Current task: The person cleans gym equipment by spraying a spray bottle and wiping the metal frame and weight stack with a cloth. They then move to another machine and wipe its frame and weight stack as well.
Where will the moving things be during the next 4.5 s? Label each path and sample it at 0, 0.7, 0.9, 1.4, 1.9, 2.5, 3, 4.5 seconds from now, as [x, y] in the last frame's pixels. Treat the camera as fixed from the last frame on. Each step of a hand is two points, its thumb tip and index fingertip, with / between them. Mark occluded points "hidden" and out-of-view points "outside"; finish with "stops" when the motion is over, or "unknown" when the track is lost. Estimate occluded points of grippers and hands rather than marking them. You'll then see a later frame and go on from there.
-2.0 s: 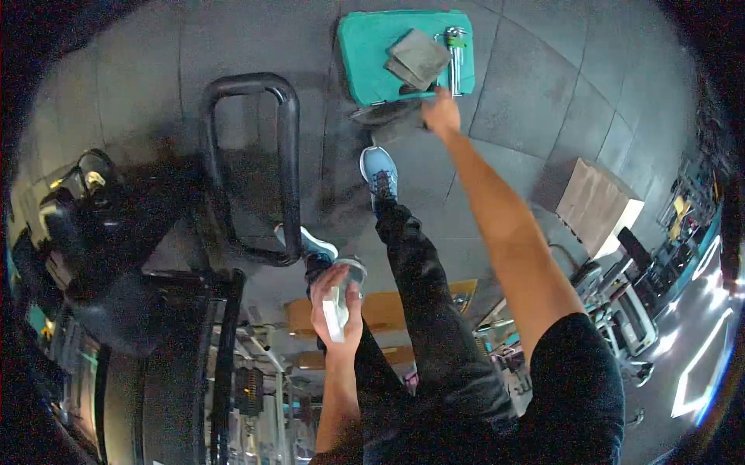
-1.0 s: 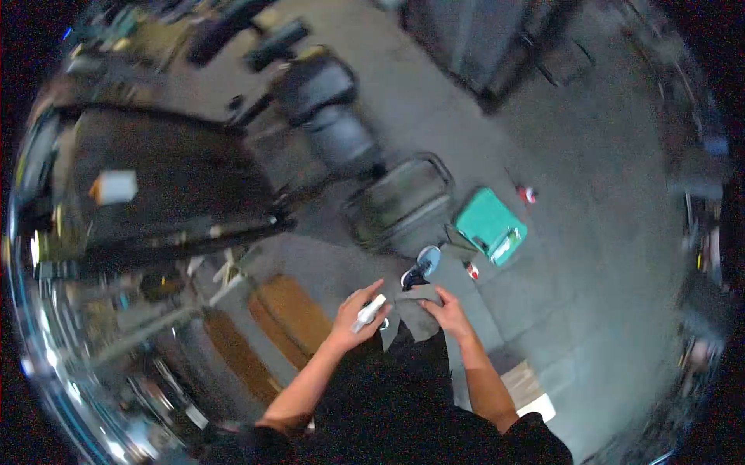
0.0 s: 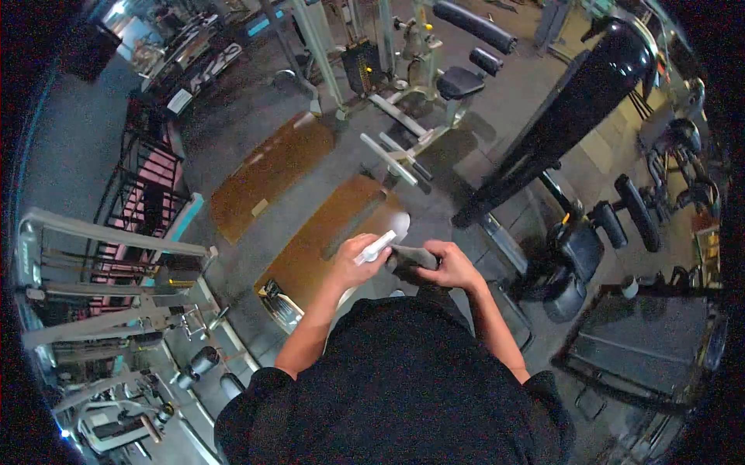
clear spray bottle with white trigger: [383, 239] [395, 171] [378, 156] [363, 131] [411, 103] [473, 83] [414, 67] [374, 60]
gray cleaning cloth: [412, 263] [439, 164] [430, 156] [419, 127] [444, 94] [481, 92] [491, 86] [422, 20]
left hand: [389, 251]/[386, 244] [405, 166]/[398, 163] [391, 149]/[385, 150] [374, 121]/[368, 121] [422, 96]/[415, 93] [482, 85]/[480, 79] [426, 62]/[424, 61] [371, 51]/[368, 58]
right hand: [419, 273]/[420, 256] [472, 173]/[468, 153] [470, 169]/[465, 151] [459, 135]/[457, 127] [454, 97]/[460, 94] [481, 102]/[482, 96] [517, 81]/[506, 79] [427, 11]/[420, 16]

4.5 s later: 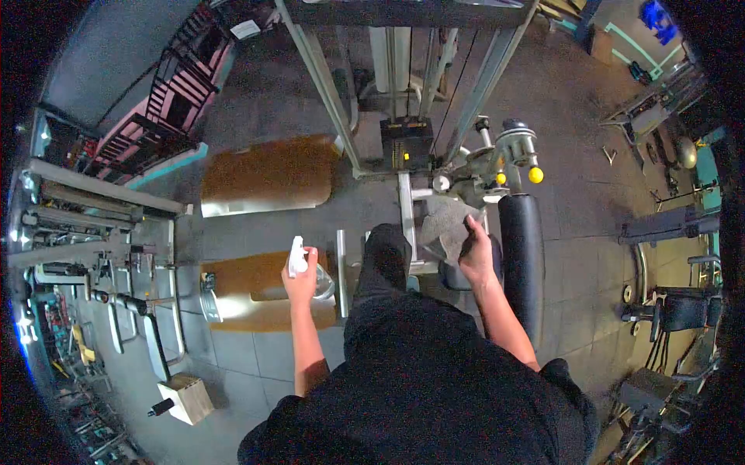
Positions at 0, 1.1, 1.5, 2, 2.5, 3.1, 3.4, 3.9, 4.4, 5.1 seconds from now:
clear spray bottle with white trigger: [307, 269] [335, 132] [334, 125] [339, 105] [344, 105] [352, 107] [350, 110] [338, 192] [325, 237] [331, 231]
gray cleaning cloth: [446, 230] [425, 136] [410, 117] [385, 131] [377, 153] [375, 160] [379, 155] [335, 95] [329, 76] [319, 46]
left hand: [315, 250]/[311, 250] [347, 119]/[342, 119] [341, 109]/[336, 114] [340, 90]/[337, 90] [347, 94]/[336, 88] [356, 92]/[345, 95] [354, 94]/[346, 93] [335, 183]/[327, 183] [316, 228]/[308, 232] [325, 223]/[318, 227]
right hand: [471, 219]/[458, 215] [438, 126]/[433, 132] [425, 109]/[420, 113] [393, 125]/[390, 125] [382, 150]/[379, 150] [379, 158]/[378, 158] [382, 152]/[382, 152] [326, 108]/[321, 98] [292, 40]/[292, 30] [294, 69]/[305, 43]

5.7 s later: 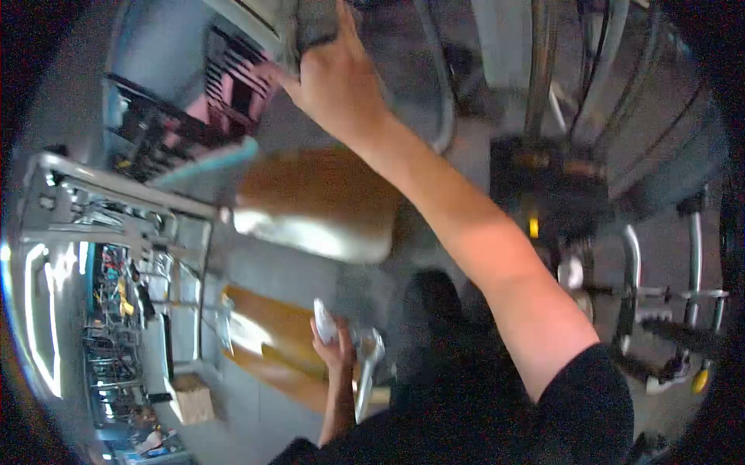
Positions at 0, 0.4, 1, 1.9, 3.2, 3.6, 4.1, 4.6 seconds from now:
clear spray bottle with white trigger: [345, 335] [372, 332] [347, 344] stops
gray cleaning cloth: [312, 29] [436, 190] [432, 185] [426, 177] [418, 175] [449, 219] [449, 216] [457, 212]
left hand: [340, 319]/[329, 313] [366, 318]/[354, 309] [339, 335]/[333, 326] [335, 344]/[326, 336] [335, 343]/[327, 335] [335, 340]/[323, 331] [339, 339]/[337, 334] [336, 340]/[337, 335]
right hand: [256, 65]/[302, 6] [410, 202]/[418, 213] [376, 167]/[393, 116] [416, 185]/[412, 173] [413, 191]/[409, 186] [442, 225]/[446, 219] [439, 223]/[441, 218] [446, 218]/[455, 212]

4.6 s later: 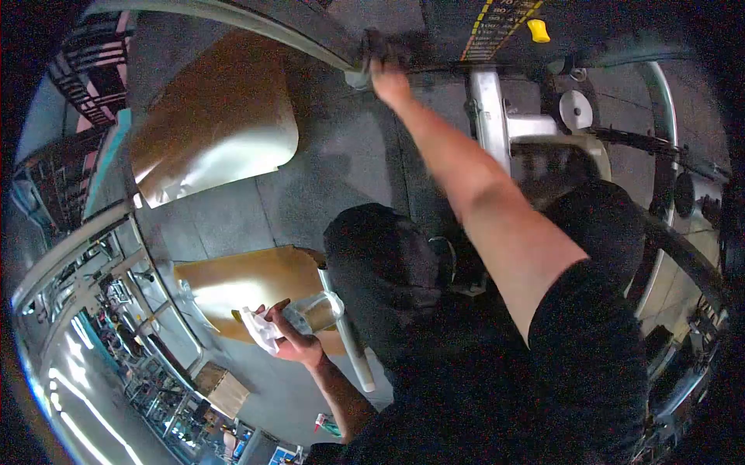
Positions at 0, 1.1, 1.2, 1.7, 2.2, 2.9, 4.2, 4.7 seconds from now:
clear spray bottle with white trigger: [293, 319] [304, 255] [315, 240] [327, 247] [329, 247] [370, 161] [333, 256] [339, 255]
gray cleaning cloth: [382, 53] [401, 91] [427, 65] [377, 66] [377, 48] [404, 92] [320, 53] [368, 77]
left hand: [272, 317]/[273, 305] [299, 239]/[283, 232] [316, 228]/[287, 218] [317, 233]/[302, 225] [318, 232]/[302, 223] [370, 133]/[352, 126] [339, 242]/[328, 233] [348, 244]/[334, 236]
right hand: [367, 65]/[379, 55] [421, 83]/[414, 75] [416, 72]/[413, 72] [369, 96]/[365, 79] [369, 59]/[363, 38] [421, 115]/[423, 107] [332, 71]/[336, 35] [393, 83]/[368, 74]

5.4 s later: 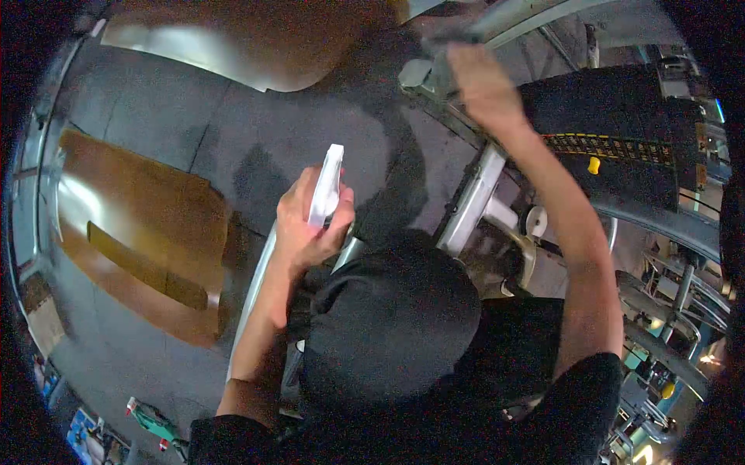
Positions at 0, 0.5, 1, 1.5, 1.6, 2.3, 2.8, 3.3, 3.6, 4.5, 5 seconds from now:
clear spray bottle with white trigger: [325, 207] [319, 202] [326, 198] [325, 195] [325, 195] [327, 194] [326, 187] [319, 180] [313, 175] [317, 190] [311, 176]
gray cleaning cloth: [449, 56] [422, 80] [496, 53] [621, 35] [650, 38] [490, 60] hidden hidden hidden [492, 37] [504, 57]
left hand: [350, 199]/[339, 173] [345, 194]/[335, 174] [343, 187]/[333, 169] [339, 189]/[331, 170] [338, 188]/[331, 169] [344, 186]/[331, 168] [348, 187]/[331, 168] [337, 178]/[318, 160] [331, 177]/[308, 157] [323, 172]/[312, 156] [319, 158]/[311, 143]
right hand: [471, 82]/[457, 50] [429, 104]/[427, 84] [481, 43]/[480, 10] [597, 69]/[598, 22] unknown

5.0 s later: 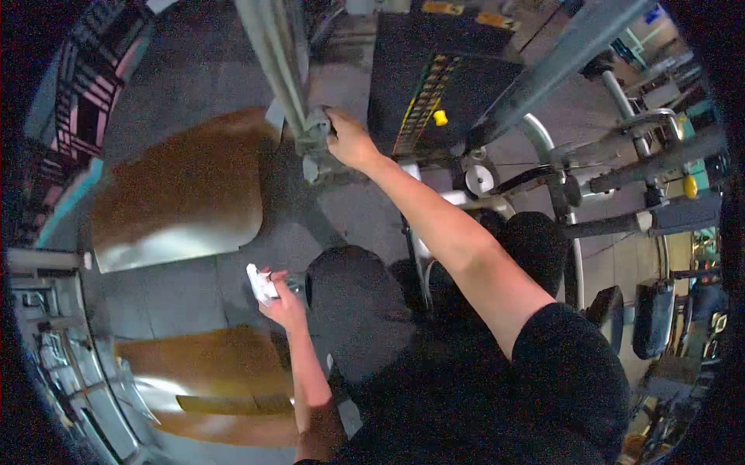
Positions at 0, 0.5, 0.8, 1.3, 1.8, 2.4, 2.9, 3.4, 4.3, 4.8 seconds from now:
clear spray bottle with white trigger: [277, 285] [362, 146] [434, 129] [443, 114] [402, 181] [360, 205] [310, 238] [329, 214] [328, 226] [329, 225]
gray cleaning cloth: [315, 130] [548, 84] [556, 114] [500, 56] [458, 53] [416, 53] [519, 57] [520, 51] [449, 58] [429, 56]
left hand: [273, 273]/[266, 268] [382, 109]/[365, 99] [460, 100]/[438, 100] [464, 99]/[446, 92] [416, 155]/[405, 156] [366, 173]/[359, 173] [307, 205]/[304, 200] [331, 175]/[327, 171] [332, 196]/[325, 193] [333, 194]/[329, 187]
right hand: [328, 131]/[325, 111] [587, 122]/[575, 96] [608, 138]/[579, 108] [483, 79]/[486, 52] [450, 76]/[445, 51] [421, 82]/[416, 60] [500, 71]/[508, 51] [514, 62]/[514, 56] [418, 102]/[427, 51] [383, 83]/[392, 43]

